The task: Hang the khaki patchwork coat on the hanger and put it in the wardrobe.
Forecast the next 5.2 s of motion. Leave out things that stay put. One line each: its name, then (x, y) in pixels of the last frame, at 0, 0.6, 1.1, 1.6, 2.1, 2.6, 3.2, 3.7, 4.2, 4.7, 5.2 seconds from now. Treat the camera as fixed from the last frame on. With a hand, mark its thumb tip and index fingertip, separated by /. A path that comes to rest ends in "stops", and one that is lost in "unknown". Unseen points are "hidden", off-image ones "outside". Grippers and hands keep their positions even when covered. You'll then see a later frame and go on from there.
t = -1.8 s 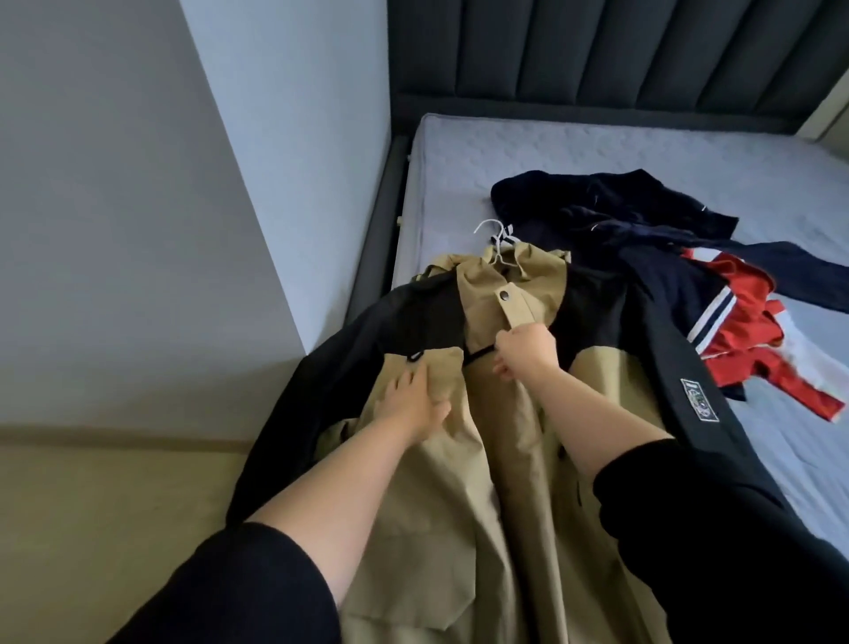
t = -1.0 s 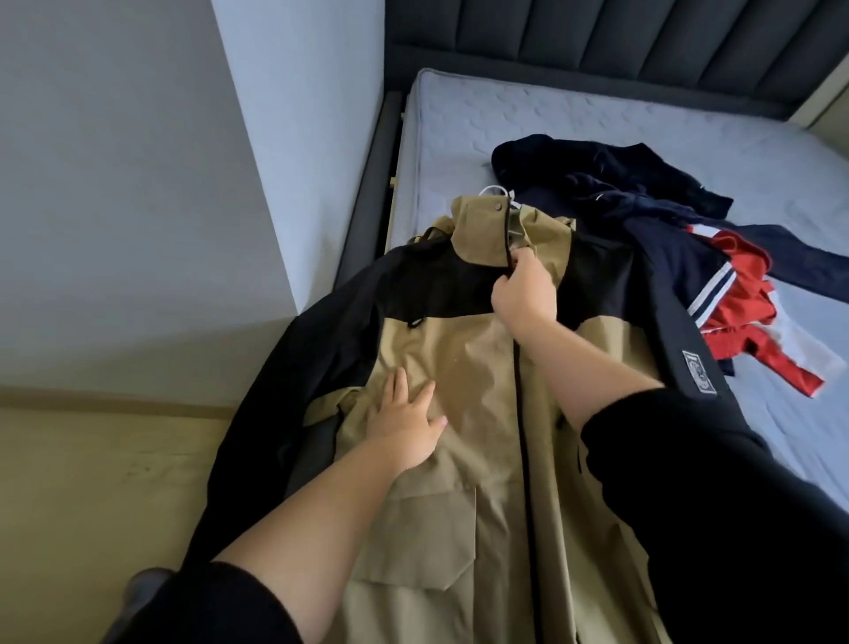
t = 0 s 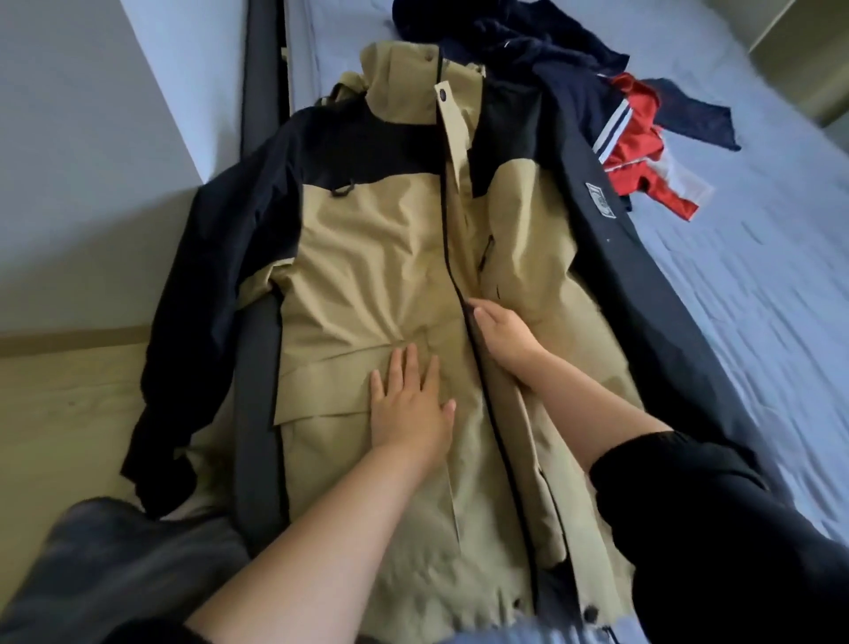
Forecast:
khaki and black patchwork coat: (438, 319) (455, 313) (472, 320) (481, 329) (486, 329) (510, 349) (510, 342) (500, 340) stops
left hand: (450, 391)/(429, 344) (485, 486)/(501, 436) (524, 557)/(513, 498) (527, 541)/(521, 545) (537, 593)/outside (569, 542)/(569, 562) (551, 515)/(543, 522) (569, 517)/(573, 528) (572, 518)/(575, 525) (568, 523)/(572, 533) (573, 522)/(572, 519)
right hand: (477, 311)/(465, 303) (508, 467)/(531, 412) (589, 450)/(592, 472) (578, 531)/(627, 554) (586, 586)/(612, 602) (655, 548)/(646, 568) (615, 562)/(608, 566) (606, 562)/(594, 547) (598, 557)/(595, 551) (580, 534)/(583, 536) (593, 526)/(598, 542)

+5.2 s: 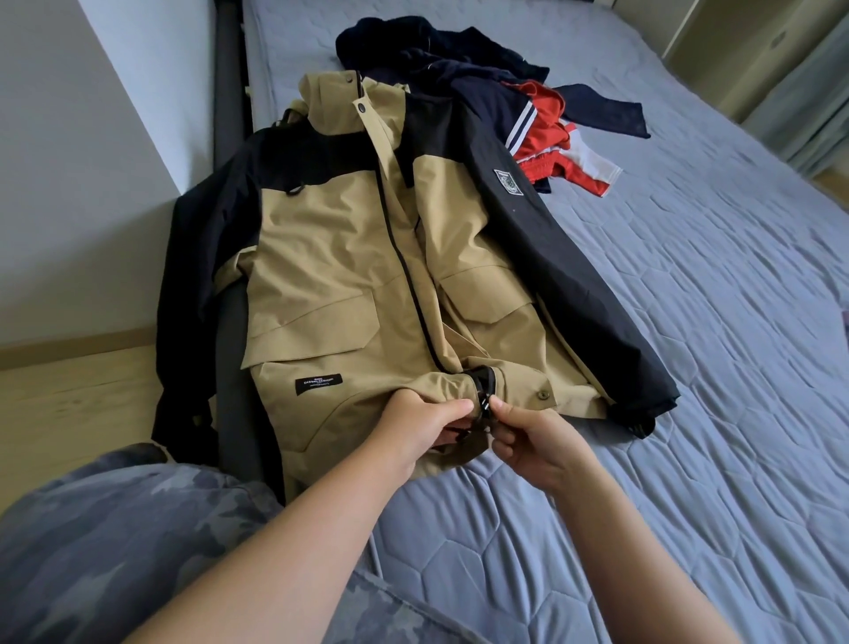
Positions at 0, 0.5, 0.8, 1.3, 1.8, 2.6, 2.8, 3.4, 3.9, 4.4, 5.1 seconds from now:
left hand: (471, 405)/(470, 404) (474, 402)/(479, 411) (473, 397)/(484, 410) (473, 400)/(481, 406) (480, 422)/(482, 428) (483, 419)/(479, 421) (480, 415)/(477, 417) (477, 417)/(477, 422) (468, 431)/(460, 447) (465, 414)/(460, 431) (484, 445)/(476, 450)
right hand: (482, 402)/(485, 412) (494, 429)/(484, 408) (497, 409)/(498, 408) (512, 407)/(505, 406) (499, 397)/(502, 401) (487, 452)/(486, 410) (489, 460)/(485, 407) (485, 441)/(491, 417) (485, 447)/(482, 432) (483, 435)/(490, 430) (491, 399)/(495, 406)

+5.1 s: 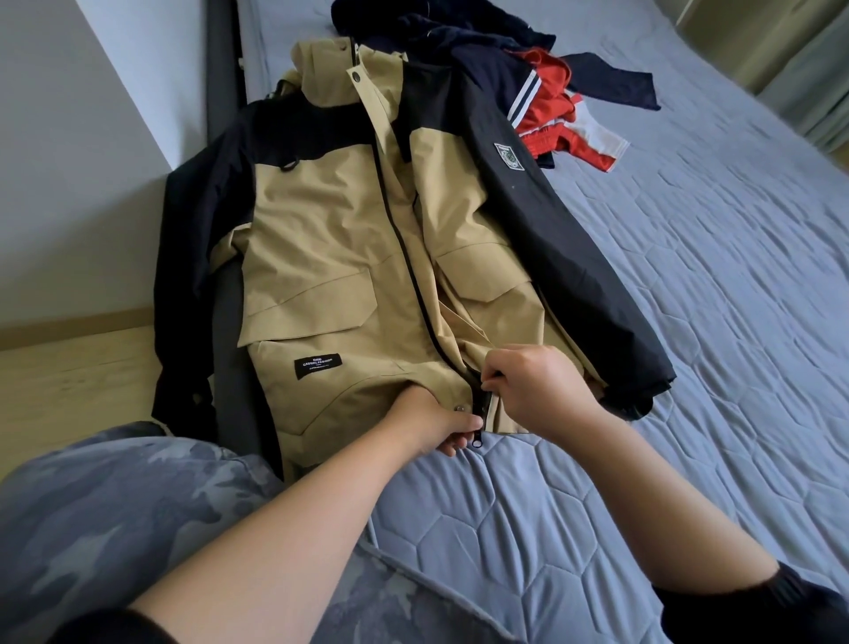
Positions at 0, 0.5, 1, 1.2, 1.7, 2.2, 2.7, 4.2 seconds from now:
left hand: (480, 422)/(471, 427) (481, 417)/(474, 430) (471, 388)/(473, 407) (468, 371)/(475, 381) (469, 392)/(479, 413) (461, 396)/(463, 447) (465, 413)/(444, 426) (472, 401)/(466, 410)
right hand: (488, 377)/(491, 384) (483, 366)/(490, 375) (495, 366)/(498, 372) (487, 425)/(490, 432) (487, 409)/(488, 417) (503, 433)/(524, 469) (482, 446)/(482, 455) (480, 426)/(464, 431)

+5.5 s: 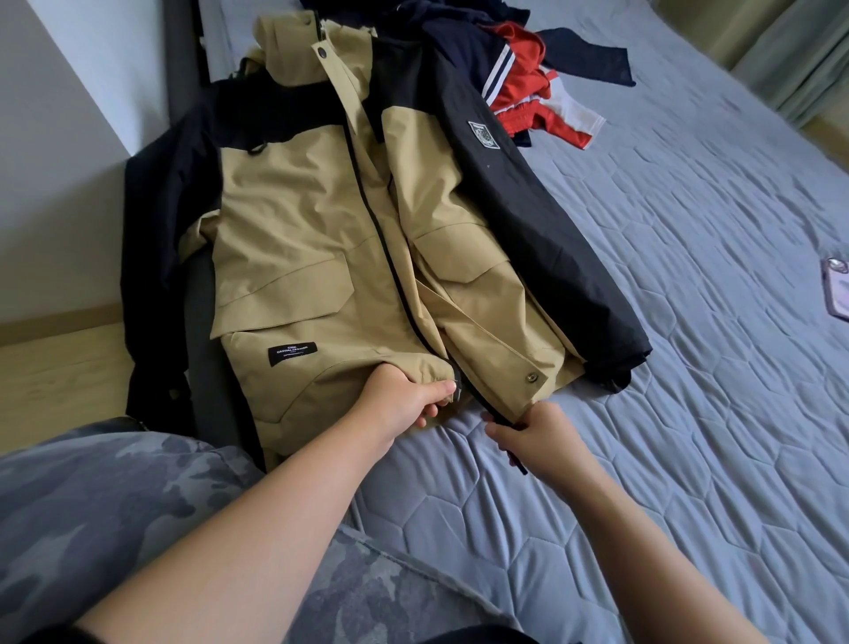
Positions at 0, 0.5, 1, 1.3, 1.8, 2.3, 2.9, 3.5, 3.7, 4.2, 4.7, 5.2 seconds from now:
left hand: (452, 386)/(446, 393) (455, 389)/(448, 394) (457, 383)/(447, 394) (456, 380)/(449, 393) (457, 373)/(449, 383) (453, 367)/(446, 383) (456, 367)/(448, 382) (452, 362)/(442, 379) (450, 358)/(441, 375) (454, 364)/(446, 381) (449, 373)/(440, 392) (453, 389)/(439, 403)
right hand: (490, 426)/(503, 442) (490, 422)/(516, 440) (469, 412)/(472, 425) (474, 394)/(471, 410) (468, 389)/(469, 405) (467, 391)/(462, 401) (467, 391)/(466, 403) (455, 394)/(457, 401) (457, 392)/(457, 398) (460, 383)/(459, 391) (458, 374)/(469, 386) (456, 384)/(464, 398)

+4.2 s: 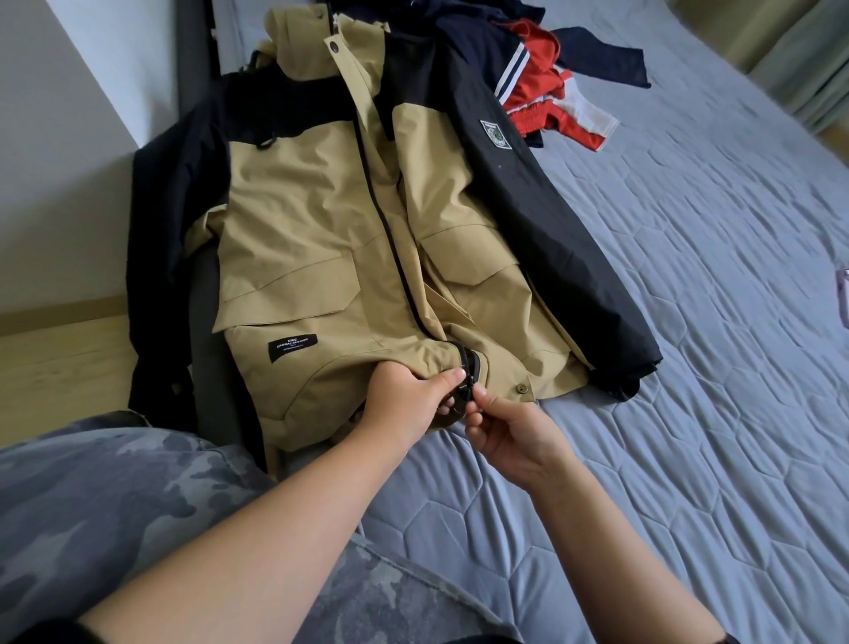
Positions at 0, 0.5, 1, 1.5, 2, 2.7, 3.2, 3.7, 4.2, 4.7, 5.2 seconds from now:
khaki and black patchwork coat: (382, 224) (381, 224) (381, 226) (381, 231) (379, 231) (376, 235) (376, 231) (366, 228) (370, 237) (378, 244) (384, 250)
left hand: (460, 368)/(452, 385) (456, 377)/(446, 396) (459, 394)/(445, 407) (461, 395)/(459, 412) (460, 413)/(453, 425) (463, 365)/(446, 421) (448, 349)/(429, 353) (422, 310)/(378, 321) (412, 303)/(385, 319) (360, 299)/(368, 255) (369, 313)/(367, 275)
right hand: (467, 387)/(465, 396) (465, 378)/(476, 391) (462, 388)/(471, 403) (481, 405)/(501, 435) (465, 345)/(489, 368) (431, 308)/(450, 321) (436, 282)/(450, 297) (375, 235)/(390, 248) (381, 244)/(401, 259) (394, 253)/(402, 264) (467, 272)/(470, 278)

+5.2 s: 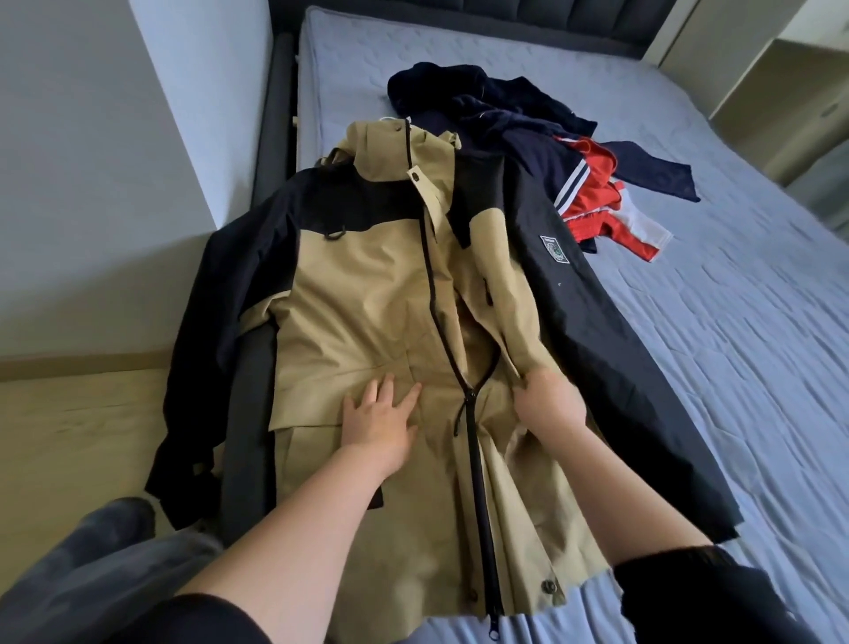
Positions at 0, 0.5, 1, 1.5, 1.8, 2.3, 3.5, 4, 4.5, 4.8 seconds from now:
khaki and black patchwork coat: (438, 352) (437, 349) (430, 346) (437, 347) (441, 347) (442, 360) (441, 310) (441, 319) (438, 365) (437, 369)
white wire hanger: (390, 120) (390, 120) (390, 120) (390, 120) (390, 120) (390, 120) (390, 120) (390, 120) (390, 120) (441, 91)
left hand: (415, 417)/(417, 375) (425, 420)/(433, 371) (406, 414)/(429, 381) (449, 412)/(442, 417) (464, 414)/(438, 421) (469, 430)/(441, 426) (471, 190)/(423, 221) (504, 325)/(482, 341) (479, 334)/(449, 355) (361, 236)/(341, 222)
right hand: (523, 387)/(525, 392) (488, 293)/(485, 308) (448, 357)/(428, 359) (471, 379)/(466, 384) (462, 382)/(467, 389) (449, 251)/(460, 258) (454, 108)/(467, 124) (509, 46)/(520, 68) (458, 194)/(453, 192) (441, 253)/(441, 270)

